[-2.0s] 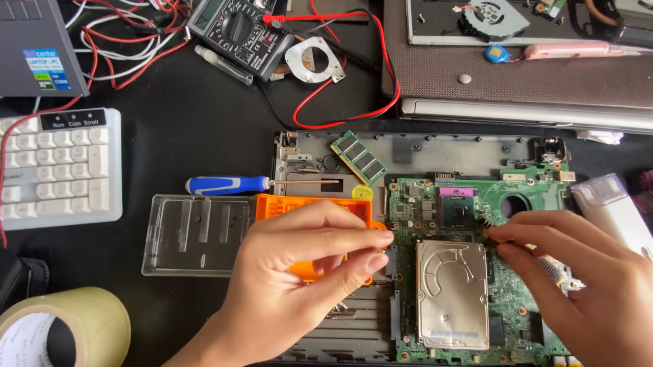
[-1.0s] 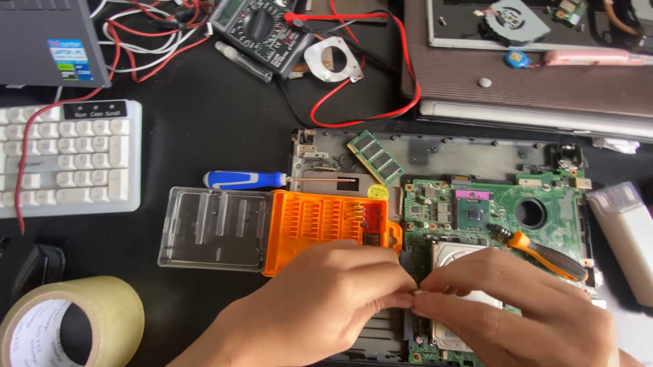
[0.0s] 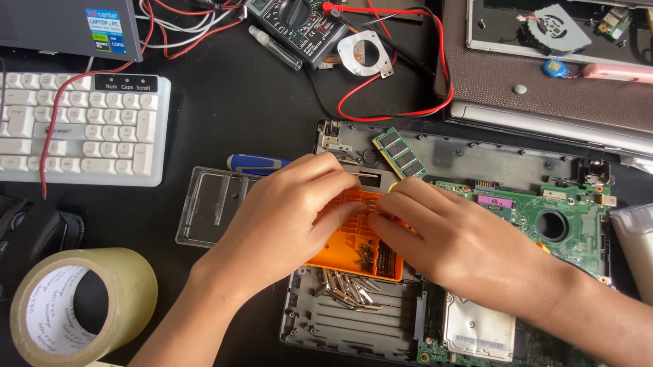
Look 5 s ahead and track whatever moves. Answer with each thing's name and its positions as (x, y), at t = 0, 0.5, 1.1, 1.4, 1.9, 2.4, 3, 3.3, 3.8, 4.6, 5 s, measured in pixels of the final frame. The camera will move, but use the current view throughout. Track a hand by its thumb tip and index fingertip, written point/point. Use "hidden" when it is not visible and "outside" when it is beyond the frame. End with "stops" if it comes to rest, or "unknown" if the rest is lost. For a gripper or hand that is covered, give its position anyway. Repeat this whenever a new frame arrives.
left hand: (357, 201)/(352, 193) (355, 201)/(347, 200) (351, 200)/(352, 195) (353, 200)/(353, 195) (353, 201)/(349, 199) (353, 202)/(347, 201) (357, 200)/(348, 199) (358, 202)/(349, 200) (352, 202)/(346, 203) (353, 202)/(349, 200) (337, 195)/(338, 210)
right hand: (389, 222)/(380, 218) (388, 215)/(394, 235) (388, 225)/(398, 234) (385, 228)/(400, 234) (385, 227)/(399, 233) (390, 210)/(372, 220) (400, 208)/(360, 218) (395, 209)/(385, 214) (395, 219)/(390, 225) (388, 218)/(376, 221) (382, 213)/(375, 219)

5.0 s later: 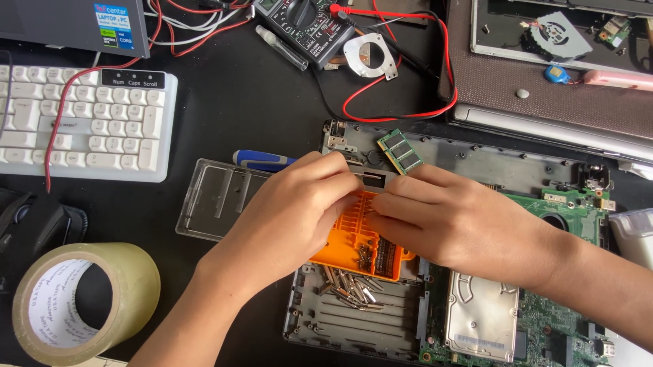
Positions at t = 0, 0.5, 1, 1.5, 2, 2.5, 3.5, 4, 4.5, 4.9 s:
left hand: (341, 194)/(342, 209) (353, 196)/(352, 197) (345, 195)/(344, 203) (348, 196)/(340, 204) (354, 197)/(351, 199) (354, 195)/(355, 199) (351, 196)/(348, 202) (350, 196)/(351, 199) stops
right hand: (385, 212)/(379, 218) (449, 179)/(387, 195) (433, 191)/(367, 212) (439, 200)/(366, 211) (417, 187)/(369, 204) (418, 193)/(368, 208) (438, 199)/(362, 210) (442, 202)/(364, 210) (443, 195)/(367, 211) (431, 197)/(364, 209)

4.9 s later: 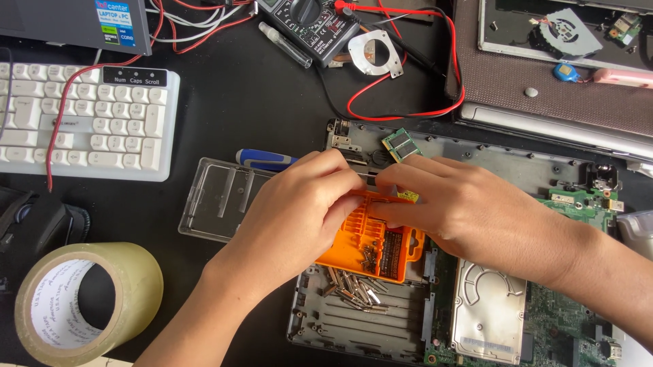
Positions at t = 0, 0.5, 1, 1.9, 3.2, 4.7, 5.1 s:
small metal screwdriver bit: hidden hidden hidden hidden (447, 287) (379, 217) hidden
right hand: (437, 197)/(368, 208) (411, 259)/(399, 236) (387, 308)/(386, 308) (402, 309)/(395, 315) (448, 290)/(443, 293) (402, 217)/(389, 225) (391, 215)/(402, 236)

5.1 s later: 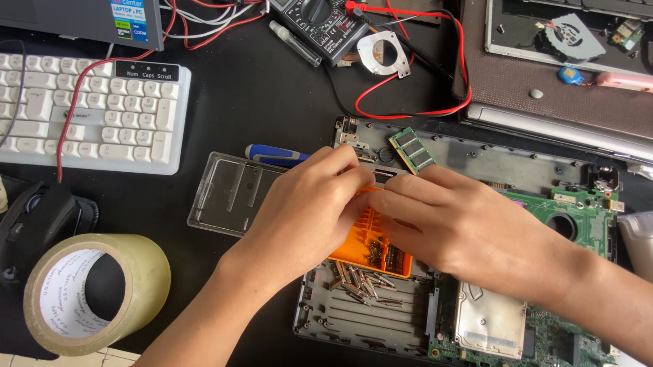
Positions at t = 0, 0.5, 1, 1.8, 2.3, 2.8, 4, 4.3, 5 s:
small metal screwdriver bit: hidden hidden hidden hidden (406, 329) (469, 309) (385, 217) (385, 216) hidden
left hand: (355, 193)/(360, 191) (358, 191)/(364, 189) (363, 189)/(355, 198) (371, 193)/(365, 191) (369, 193)/(364, 190) (372, 193)/(367, 193) (370, 188)/(356, 195) (368, 188)/(358, 193) (361, 187)/(357, 192)
right hand: (399, 212)/(409, 233) (411, 210)/(410, 231) (416, 199)/(400, 227) (412, 314)/(388, 298) (407, 328)/(417, 335) (474, 317)/(476, 310) (429, 208)/(381, 221) (405, 222)/(387, 221) (391, 229)/(405, 244)

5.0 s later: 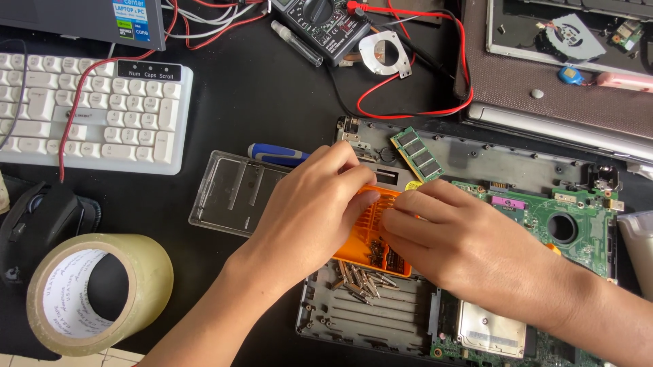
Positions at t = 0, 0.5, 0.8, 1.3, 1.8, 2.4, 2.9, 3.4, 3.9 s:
right hand: (395, 230)/(409, 245) (401, 231)/(393, 227) (398, 232)/(400, 235) (405, 223)/(400, 235) (406, 216)/(389, 228) (408, 222)/(406, 239) (415, 281)/(404, 252) (397, 297)/(407, 295) (403, 296)/(406, 296)

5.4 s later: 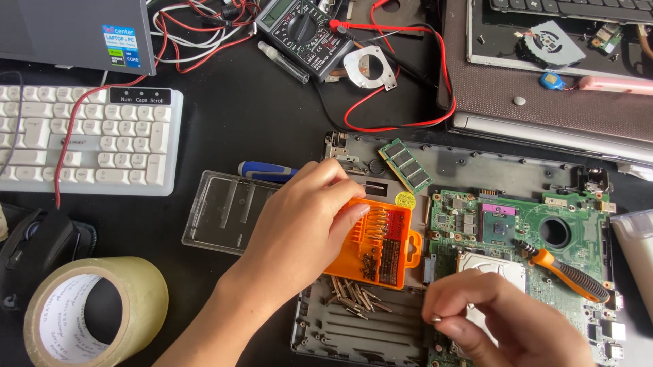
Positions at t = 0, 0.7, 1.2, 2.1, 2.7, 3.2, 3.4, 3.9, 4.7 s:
small metal screwdriver bit: (437, 319) (449, 283) (378, 249) hidden hidden hidden hidden hidden hidden
right hand: (447, 325)/(443, 320) (451, 286)/(428, 269) (402, 247)/(378, 248) (386, 233)/(385, 249) (374, 249)/(375, 245) (378, 246)/(378, 251) (379, 248)/(377, 250) (379, 252)/(377, 249) (388, 245)/(376, 241)

